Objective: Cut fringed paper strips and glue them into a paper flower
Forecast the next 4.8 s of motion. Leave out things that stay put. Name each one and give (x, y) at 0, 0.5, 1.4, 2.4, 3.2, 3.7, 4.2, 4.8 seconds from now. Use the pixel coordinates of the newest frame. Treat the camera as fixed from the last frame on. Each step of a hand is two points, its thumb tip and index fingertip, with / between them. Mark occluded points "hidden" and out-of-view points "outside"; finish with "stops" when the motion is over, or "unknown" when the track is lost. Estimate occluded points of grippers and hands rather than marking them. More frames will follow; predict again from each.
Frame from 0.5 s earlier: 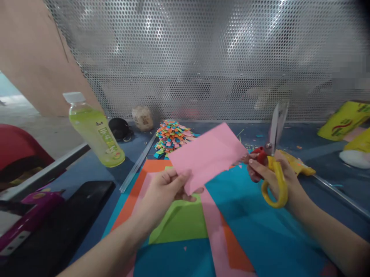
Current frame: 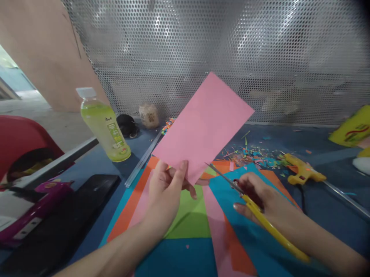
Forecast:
scissors with yellow and red handles: (246, 199) (246, 202) (248, 206) (246, 205) stops
pink paper sheet: (203, 127) (213, 132) (214, 135) (203, 152) (203, 151) (198, 156) (203, 152) (206, 157)
left hand: (189, 160)/(186, 162) (197, 168)/(189, 169) (197, 169)/(193, 171) (201, 172)/(197, 172) (204, 173)/(200, 173) (205, 173)/(200, 178) (209, 177)/(208, 190) (213, 180)/(215, 204)
right hand: (231, 203)/(240, 195) (233, 210)/(244, 203) (231, 212)/(247, 207) (231, 210)/(248, 208) (231, 211)/(249, 208) (231, 209)/(248, 208) (232, 211)/(247, 209) (233, 211)/(246, 210)

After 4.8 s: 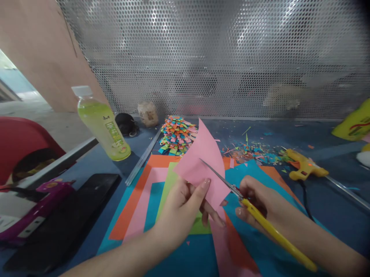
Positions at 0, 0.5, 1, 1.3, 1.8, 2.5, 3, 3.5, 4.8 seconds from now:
scissors with yellow and red handles: (245, 202) (243, 202) (242, 201) (243, 202) (243, 201) (250, 188) (274, 194) (275, 185) (248, 196)
pink paper sheet: (205, 154) (205, 158) (203, 158) (194, 154) hidden hidden (212, 208) stops
small pink paper piece: hidden hidden hidden (210, 190) (211, 189) (209, 191) (217, 194) (232, 194) (207, 166)
left hand: (212, 177)/(215, 201) (215, 178)/(223, 209) (217, 184)/(222, 204) (222, 188)/(220, 216) (222, 188)/(219, 214) (218, 193)/(210, 197) (219, 200)/(202, 210) (224, 198)/(215, 204) (199, 170)/(196, 180)
right hand: (233, 208)/(247, 206) (232, 206)/(246, 206) (230, 206)/(246, 204) (232, 208)/(246, 206) (230, 207)/(246, 204) (234, 191)/(244, 192) (261, 205)/(253, 192) (245, 186)/(252, 178) (234, 199)/(246, 199)

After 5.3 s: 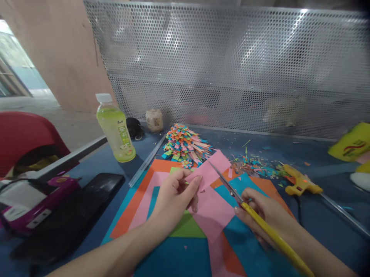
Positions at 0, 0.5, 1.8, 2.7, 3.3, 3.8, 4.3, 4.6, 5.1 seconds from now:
small pink paper piece: (207, 172) (209, 175) (213, 180) (209, 179) stops
left hand: (202, 177)/(197, 187) (205, 180)/(198, 190) (209, 182)/(203, 186) (212, 184)/(200, 192) (211, 184)/(197, 192) (207, 180)/(199, 187) (209, 182)/(201, 189) (204, 177)/(200, 183) (205, 178)/(199, 185)
right hand: (231, 206)/(247, 211) (230, 206)/(247, 209) (234, 202)/(242, 201) (232, 213)/(242, 209) (231, 212)/(243, 211) (233, 210)/(246, 211) stops

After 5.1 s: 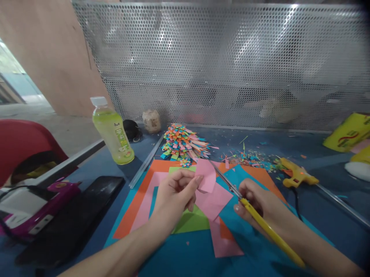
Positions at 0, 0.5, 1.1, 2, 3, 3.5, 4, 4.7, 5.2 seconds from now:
small pink paper piece: (205, 175) (207, 177) (205, 176) (204, 176) (205, 178) (205, 177) (203, 177) (201, 179) (201, 182)
left hand: (203, 175)/(197, 182) (204, 177)/(199, 183) (201, 175)/(198, 179) (197, 173)/(197, 171) (198, 174)/(196, 177) (198, 173)/(195, 177) (195, 171)/(193, 177) (193, 169)/(191, 171) (196, 172)/(191, 175)

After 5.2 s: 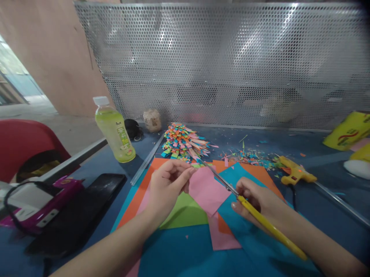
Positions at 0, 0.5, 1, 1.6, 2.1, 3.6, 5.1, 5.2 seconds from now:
small pink paper piece: (200, 178) (196, 178) (201, 170) (200, 168) (199, 164) (202, 168) stops
left hand: (195, 168)/(190, 172) (192, 164)/(188, 166) (203, 174)/(199, 176) (202, 174)/(197, 175) (194, 166)/(190, 168) (199, 170)/(192, 174) stops

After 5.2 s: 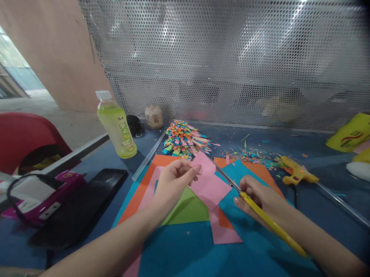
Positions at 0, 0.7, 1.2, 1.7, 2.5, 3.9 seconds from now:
left hand: (201, 166)/(196, 172) (207, 172)/(202, 177) (210, 173)/(197, 183) (205, 171)/(205, 178) (203, 166)/(203, 176) (201, 164)/(197, 175)

